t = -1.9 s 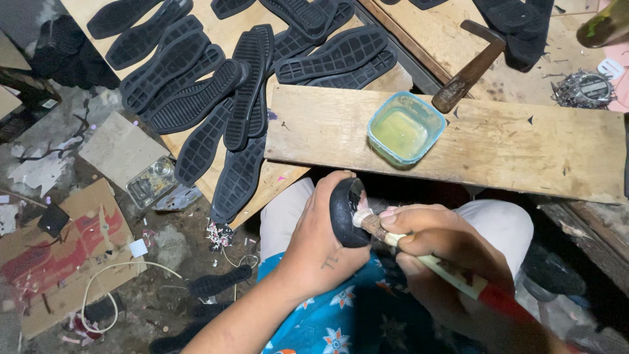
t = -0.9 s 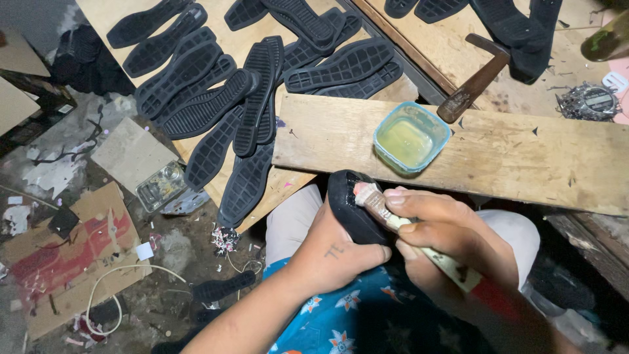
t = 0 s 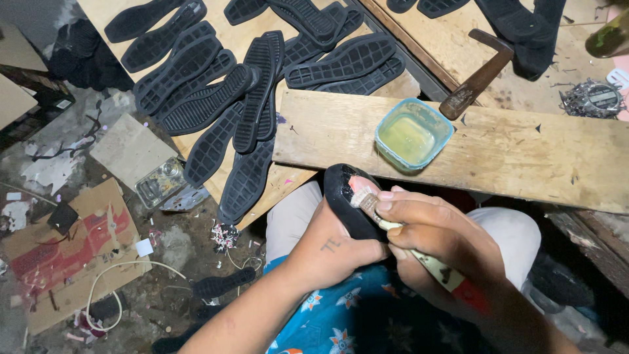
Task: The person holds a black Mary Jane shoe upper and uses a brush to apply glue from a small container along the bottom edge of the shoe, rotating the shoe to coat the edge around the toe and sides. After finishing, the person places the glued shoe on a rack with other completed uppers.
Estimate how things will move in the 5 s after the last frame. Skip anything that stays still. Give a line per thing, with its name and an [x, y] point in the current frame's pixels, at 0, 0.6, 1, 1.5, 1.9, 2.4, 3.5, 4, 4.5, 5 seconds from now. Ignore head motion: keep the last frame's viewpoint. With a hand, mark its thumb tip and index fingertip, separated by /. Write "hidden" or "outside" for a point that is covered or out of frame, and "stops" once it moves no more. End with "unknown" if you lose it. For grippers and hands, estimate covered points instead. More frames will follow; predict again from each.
black Mary Jane shoe upper with pink insole: [352, 205] [357, 203] [356, 204] [355, 205] [353, 204] [321, 212] [379, 216] [371, 215] [370, 215] [366, 211]
cream glue brush with red tip: [423, 256] [440, 252] [427, 250] [430, 251] [443, 243] [426, 121] [518, 167] [525, 170] [505, 175] [488, 187]
left hand: [390, 249]/[384, 206] [384, 250]/[386, 212] [388, 252]/[390, 207] [385, 250]/[384, 206] [371, 242]/[378, 209] [276, 178]/[321, 174] [368, 234]/[373, 163] [369, 242]/[372, 164] [367, 238]/[369, 163] [364, 228]/[366, 159]
right hand: [396, 252]/[400, 234] [413, 247]/[416, 234] [398, 247]/[404, 228] [405, 249]/[408, 233] [416, 251]/[411, 235] [413, 130]/[422, 120] [490, 162]/[494, 143] [491, 166]/[496, 146] [470, 171]/[476, 152] [451, 183]/[459, 163]

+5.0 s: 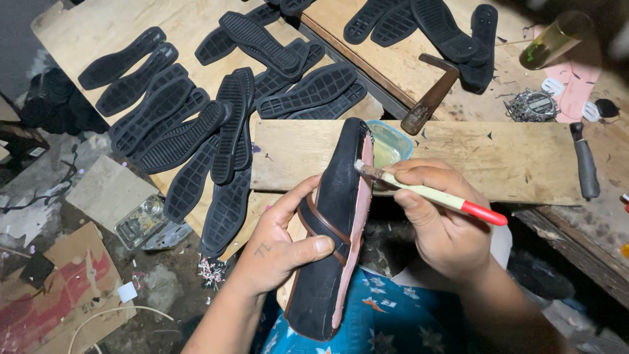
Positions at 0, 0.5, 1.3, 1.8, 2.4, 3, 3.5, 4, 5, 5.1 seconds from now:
black Mary Jane shoe upper with pink insole: [332, 228] [328, 229] [325, 224] [324, 218] [325, 217] [324, 214] [325, 233] [299, 222] [331, 221] [330, 220]
cream glue brush with red tip: [430, 195] [419, 206] [403, 220] [400, 234] [405, 237] [412, 244] [424, 173] [399, 145] [416, 210] [414, 220]
left hand: [329, 243]/[329, 180] [328, 237]/[327, 181] [321, 224]/[320, 177] [317, 220]/[314, 172] [321, 225]/[317, 172] [319, 224]/[314, 170] [304, 241]/[327, 183] [259, 216]/[290, 205] [309, 232]/[314, 188] [309, 230]/[314, 187]
right hand: [400, 194]/[404, 176] [388, 204]/[394, 189] [375, 221]/[382, 202] [374, 236]/[381, 216] [379, 236]/[384, 217] [386, 244]/[384, 228] [400, 178]/[402, 167] [388, 153]/[393, 145] [390, 225]/[391, 210] [386, 229]/[386, 217]

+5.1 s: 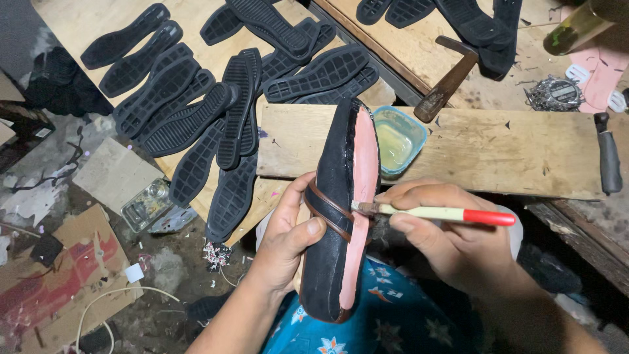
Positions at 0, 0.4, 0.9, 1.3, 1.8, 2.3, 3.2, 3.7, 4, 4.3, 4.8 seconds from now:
black Mary Jane shoe upper with pink insole: [342, 209] [333, 200] [335, 202] [332, 201] [331, 194] [332, 193] [334, 200] [332, 200] [336, 200] [333, 198] [315, 203]
cream glue brush with red tip: [432, 212] [414, 235] [420, 226] [411, 239] [421, 239] [437, 212] [423, 236] [404, 266] [430, 228] [429, 236] [396, 134]
left hand: [320, 219]/[325, 174] [318, 211]/[314, 169] [318, 214]/[316, 171] [319, 208]/[310, 173] [324, 217]/[302, 168] [330, 230]/[303, 170] [320, 212]/[311, 172] [317, 205]/[311, 176] [322, 214]/[312, 174] [322, 218]/[311, 175] [271, 209]/[307, 188]
right hand: [402, 220]/[401, 208] [383, 241]/[387, 221] [387, 230]/[394, 210] [384, 248]/[386, 230] [386, 241]/[394, 224] [409, 223]/[409, 209] [389, 239]/[396, 218] [373, 265]/[378, 239] [396, 241]/[397, 229] [394, 238]/[402, 221] [385, 148]/[393, 136]

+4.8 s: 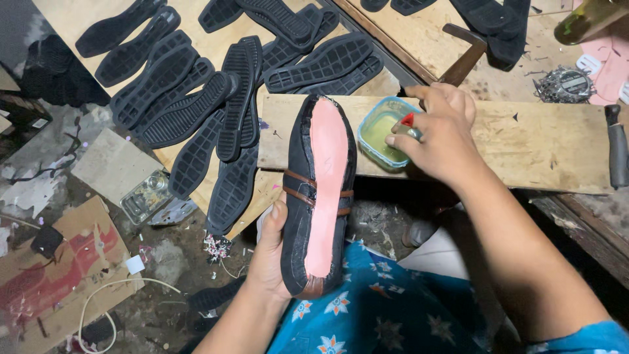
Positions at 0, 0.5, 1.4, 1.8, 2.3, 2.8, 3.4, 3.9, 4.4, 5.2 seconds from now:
black Mary Jane shoe upper with pink insole: [319, 197] [336, 192] [330, 183] [330, 184] [331, 181] [330, 179] [325, 171] [324, 170] [330, 173] [329, 178]
cream glue brush with red tip: [403, 126] [453, 177] [422, 238] [412, 250] [411, 255] [436, 231] [427, 246] [421, 271] [433, 255] [397, 263]
left hand: [274, 203]/[310, 181] [314, 204]/[316, 169] [318, 204]/[300, 163] [322, 211]/[299, 163] [326, 209]/[301, 163] [324, 207]/[300, 159] [326, 209]/[292, 156] [323, 209]/[291, 154] [330, 216]/[295, 157] [319, 203]/[299, 161]
right hand: [391, 140]/[400, 127] [434, 190]/[427, 174] [387, 237]/[396, 217] [377, 246]/[391, 223] [375, 246]/[389, 226] [400, 234]/[407, 214] [394, 249]/[402, 224] [385, 268]/[401, 243] [399, 249]/[412, 227] [378, 262]/[382, 243]

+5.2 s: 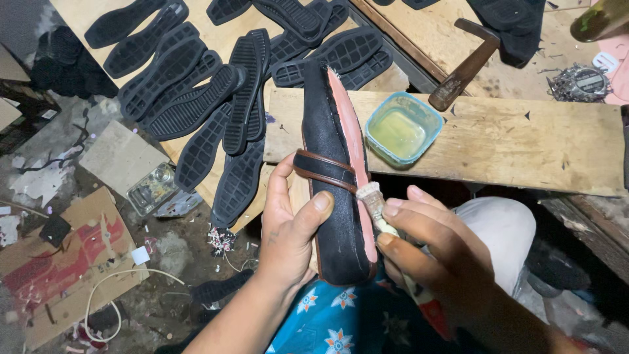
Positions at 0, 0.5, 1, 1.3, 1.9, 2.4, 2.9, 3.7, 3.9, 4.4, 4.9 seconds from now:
black Mary Jane shoe upper with pink insole: [336, 173] [334, 167] [333, 167] [330, 164] [323, 162] [322, 167] [322, 168] [326, 173] [330, 172] [330, 181] [304, 185]
cream glue brush with red tip: [404, 261] [422, 261] [423, 262] [420, 268] [418, 282] [428, 279] [418, 271] [422, 265] [438, 262] [458, 214] [422, 122]
left hand: [326, 198]/[306, 155] [332, 202]/[304, 150] [329, 199]/[303, 150] [325, 196]/[300, 149] [314, 185]/[294, 146] [305, 176]/[300, 150] [306, 171]/[304, 149] [307, 174]/[321, 158] [310, 177]/[312, 155] [302, 188]/[318, 161] [259, 191]/[290, 180]
right hand: [384, 259]/[390, 240] [390, 253]/[402, 233] [386, 259]/[397, 236] [383, 266]/[396, 242] [382, 284]/[393, 259] [394, 277]/[398, 259] [385, 272]/[391, 251] [390, 272]/[395, 249] [397, 266]/[402, 247] [420, 210]/[428, 201] [412, 127]/[416, 120]

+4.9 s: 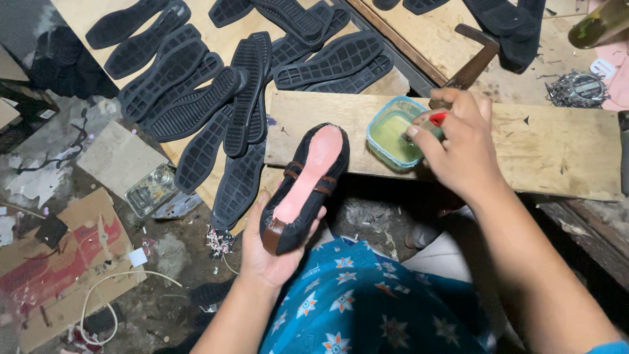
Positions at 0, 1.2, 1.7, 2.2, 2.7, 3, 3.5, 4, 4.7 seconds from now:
black Mary Jane shoe upper with pink insole: [306, 188] [319, 167] [324, 172] [322, 175] [321, 175] [319, 176] [327, 193] [329, 200] [307, 210]
cream glue brush with red tip: [425, 126] [450, 194] [432, 227] [432, 221] [431, 250] [424, 263] [443, 254] [434, 271] [418, 271]
left hand: [261, 193]/[293, 182] [325, 226]/[290, 194] [336, 243]/[303, 214] [339, 250]/[305, 216] [337, 241]/[299, 208] [334, 244]/[298, 202] [339, 250]/[306, 206] [337, 257]/[307, 205] [317, 268]/[285, 211]
right hand: [414, 131]/[418, 124] [433, 203]/[429, 183] [398, 229]/[400, 210] [397, 229]/[399, 208] [392, 255]/[393, 231] [382, 266]/[383, 240] [400, 259]/[401, 232] [387, 274]/[394, 247] [376, 278]/[376, 250]

